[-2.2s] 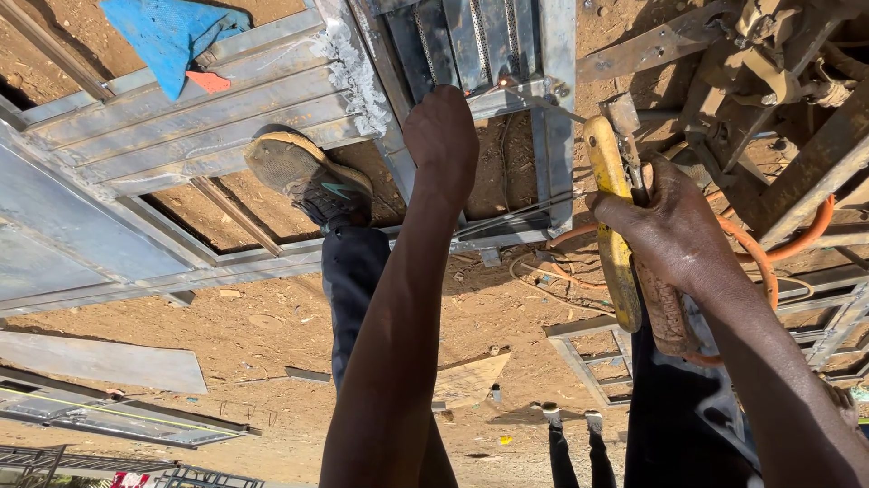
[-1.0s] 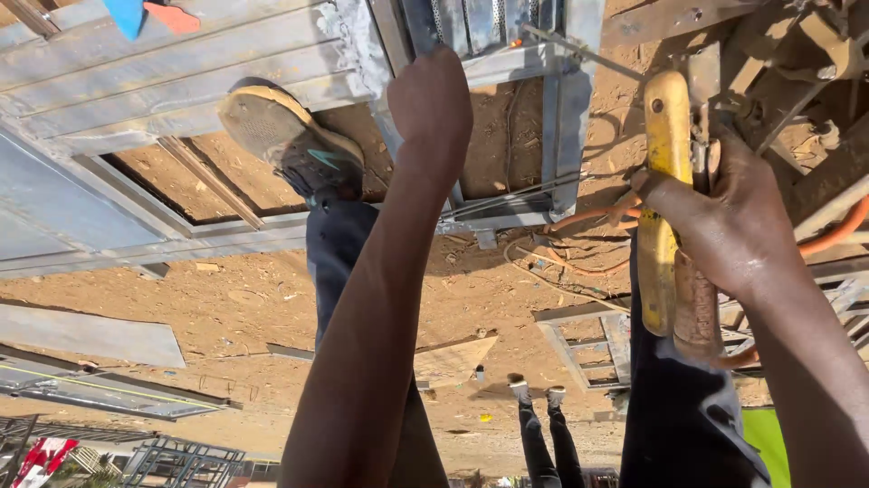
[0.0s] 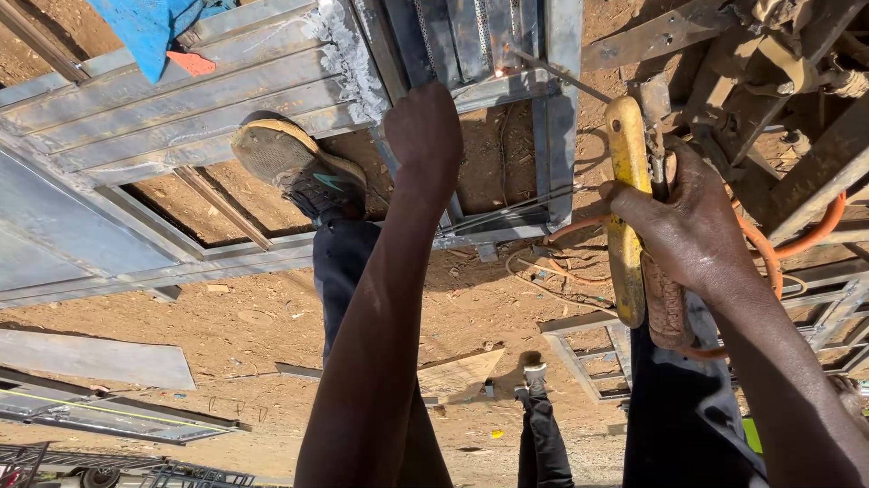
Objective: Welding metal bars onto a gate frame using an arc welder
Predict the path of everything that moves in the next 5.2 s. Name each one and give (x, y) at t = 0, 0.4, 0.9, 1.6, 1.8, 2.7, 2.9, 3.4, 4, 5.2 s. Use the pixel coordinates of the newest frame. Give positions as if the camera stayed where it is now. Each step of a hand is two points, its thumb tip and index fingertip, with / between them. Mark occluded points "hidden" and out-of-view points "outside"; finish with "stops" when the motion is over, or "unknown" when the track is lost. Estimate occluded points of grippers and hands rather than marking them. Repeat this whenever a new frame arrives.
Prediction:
yellow electrode holder with cable: (641, 214) (631, 220) (634, 216) (636, 215) (633, 212) (642, 207) (666, 213) (667, 213) (668, 208) (670, 177)
thin metal filler rod: (474, 83) (474, 83) (471, 82) (476, 83) (478, 81) (482, 79) (481, 65) (497, 79) (512, 67) hidden
left hand: (434, 120)/(440, 114) (431, 119)/(438, 114) (433, 122)/(438, 115) (440, 115)/(446, 108) (445, 114)/(452, 109) (463, 106)/(465, 116) (470, 99)/(474, 117) (472, 104)/(483, 109) (481, 93)/(491, 95) (493, 85)/(485, 100)
right hand: (607, 191)/(627, 185) (600, 199)/(620, 197) (605, 195)/(621, 183) (607, 191)/(625, 185) (604, 189)/(615, 181) (611, 184)/(625, 172) (637, 192)/(653, 182) (640, 189)/(661, 187) (639, 177)/(650, 172) (664, 202)/(692, 163)

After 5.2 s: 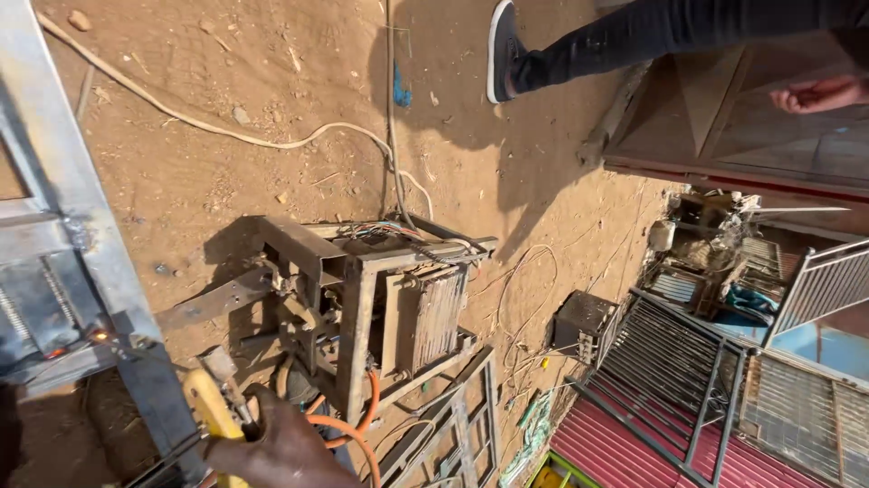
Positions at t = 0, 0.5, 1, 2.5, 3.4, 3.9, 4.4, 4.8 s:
yellow electrode holder with cable: (224, 423) (237, 460) (232, 457) (230, 450) (226, 458) (228, 454) (228, 451) (196, 486)
thin metal filler rod: hidden (36, 369) (46, 361) (47, 360) (51, 359) (60, 360) (56, 361) outside
left hand: (32, 372)/(21, 389) outside outside (9, 392)/(2, 404) (15, 394)/(1, 398) (27, 395)/(22, 407) (28, 388)/(33, 396) outside
right hand: (213, 452)/(248, 400) (181, 446)/(234, 400) (176, 438)/(234, 391) (172, 435)/(231, 385) (158, 448)/(227, 392) (175, 440)/(233, 392) (166, 442)/(231, 390) (152, 483)/(177, 456)

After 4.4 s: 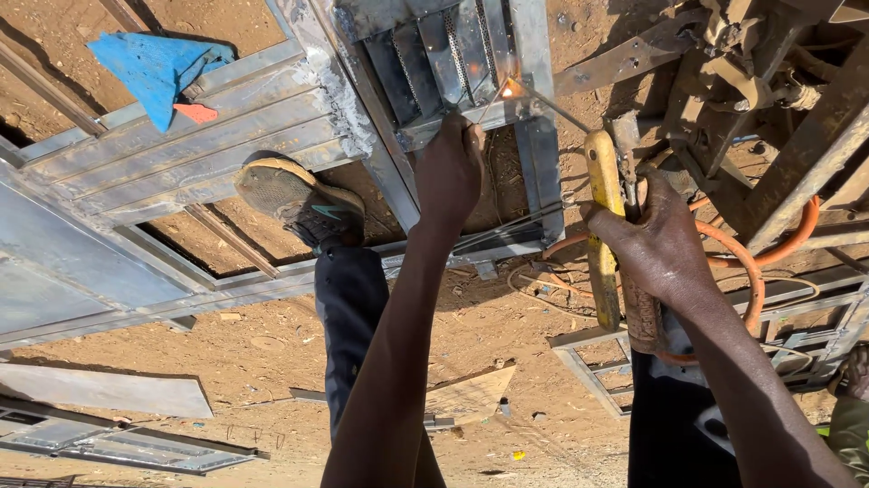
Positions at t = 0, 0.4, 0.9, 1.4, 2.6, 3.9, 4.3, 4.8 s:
yellow electrode holder with cable: (619, 230) (585, 250) (552, 237) (554, 237) (528, 239) (528, 233) stops
thin metal filler rod: (486, 108) (402, 148) (409, 127) stops
left hand: (471, 128)/(471, 136) (381, 159)/(383, 161) (387, 153)/(386, 155) (375, 159)/(383, 158) stops
right hand: (572, 201)/(627, 170) (553, 232)/(571, 218) (517, 219)/(528, 183) (526, 223)/(539, 205) (500, 230)/(526, 216) (501, 224)/(520, 206) (492, 227)/(523, 209) (496, 228)/(513, 207)

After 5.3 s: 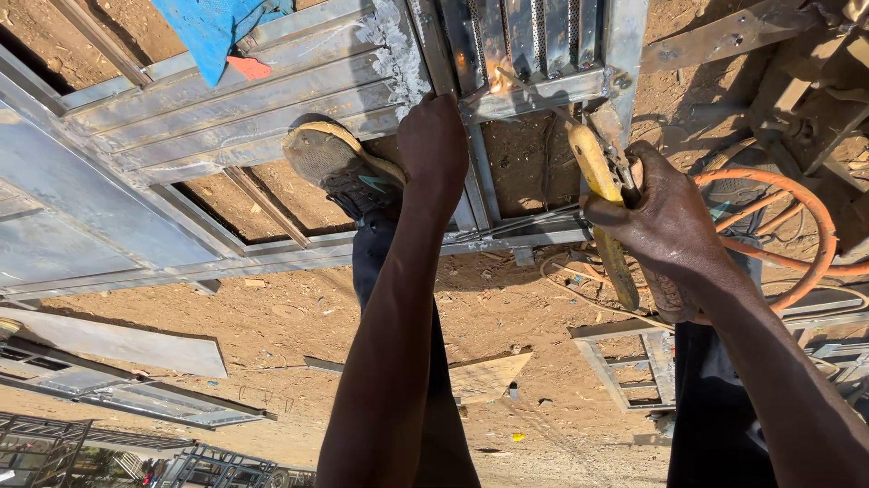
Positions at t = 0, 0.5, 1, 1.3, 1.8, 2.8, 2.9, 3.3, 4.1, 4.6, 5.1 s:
thin metal filler rod: (474, 99) (473, 100) (474, 98) (479, 95) (477, 95) (476, 96) (475, 100) (479, 100) (481, 103) (492, 87) (484, 88)
left hand: (439, 126)/(449, 122) (440, 135)/(449, 116) (443, 122)/(452, 118) (444, 111)/(455, 119) (444, 122)/(453, 119) (451, 128)/(453, 123) (450, 129)/(451, 122) (452, 115)/(451, 117) (462, 127)/(459, 111) (465, 97)/(471, 91) (463, 116)/(457, 90)
right hand: (591, 207)/(608, 182) (583, 202)/(609, 188) (589, 207)/(604, 185) (577, 206)/(588, 176) (575, 212)/(590, 184) (558, 199)/(611, 157) (562, 198)/(610, 155) (563, 199)/(604, 150) (567, 191)/(617, 155) (575, 207)/(592, 176) (579, 198)/(598, 167)

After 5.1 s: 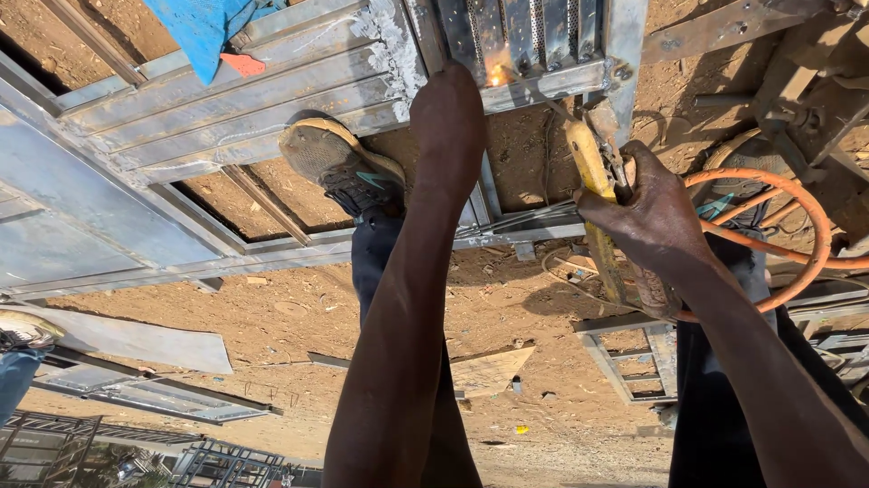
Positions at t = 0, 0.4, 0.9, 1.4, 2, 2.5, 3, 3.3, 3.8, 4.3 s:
yellow electrode holder with cable: (611, 211) (608, 214) (609, 212) (588, 223) (577, 217) (573, 213) stops
thin metal filler rod: (483, 84) (481, 86) (464, 126) (459, 106) (454, 99) stops
left hand: (462, 113)/(456, 85) (462, 118)/(455, 88) (445, 157)/(443, 155) (420, 131)/(432, 125) (422, 132)/(432, 119) (424, 138)/(430, 119) (418, 131)/(430, 119) stops
right hand: (580, 196)/(599, 163) (577, 201)/(591, 165) (580, 197)/(592, 161) (556, 212)/(587, 166) (547, 205)/(565, 174) (538, 197)/(556, 166) (543, 203)/(556, 174) (538, 198)/(550, 165) (538, 200)/(554, 168) (536, 194)/(552, 171)

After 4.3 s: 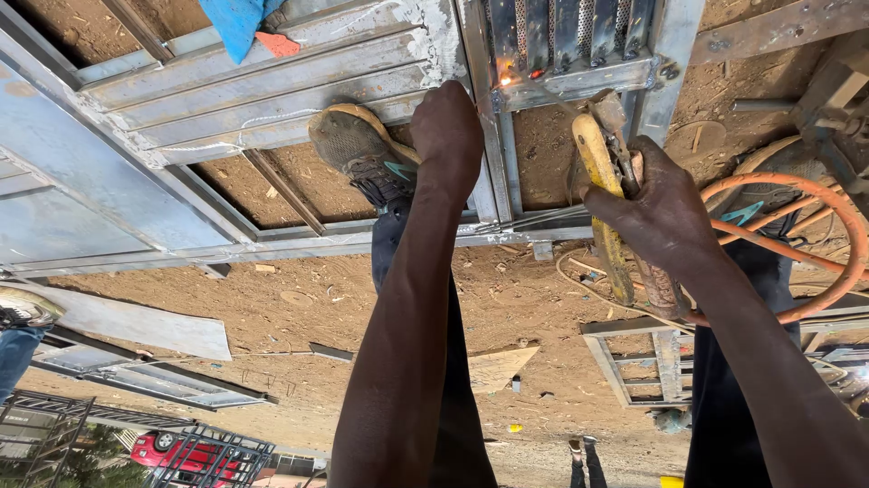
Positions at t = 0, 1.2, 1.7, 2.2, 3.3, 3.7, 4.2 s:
left hand: (455, 121)/(462, 111) (467, 127)/(465, 126) (465, 119)/(460, 130) (462, 127)/(458, 128) (481, 122)/(472, 152) (483, 122)/(465, 143) (472, 115)/(472, 135)

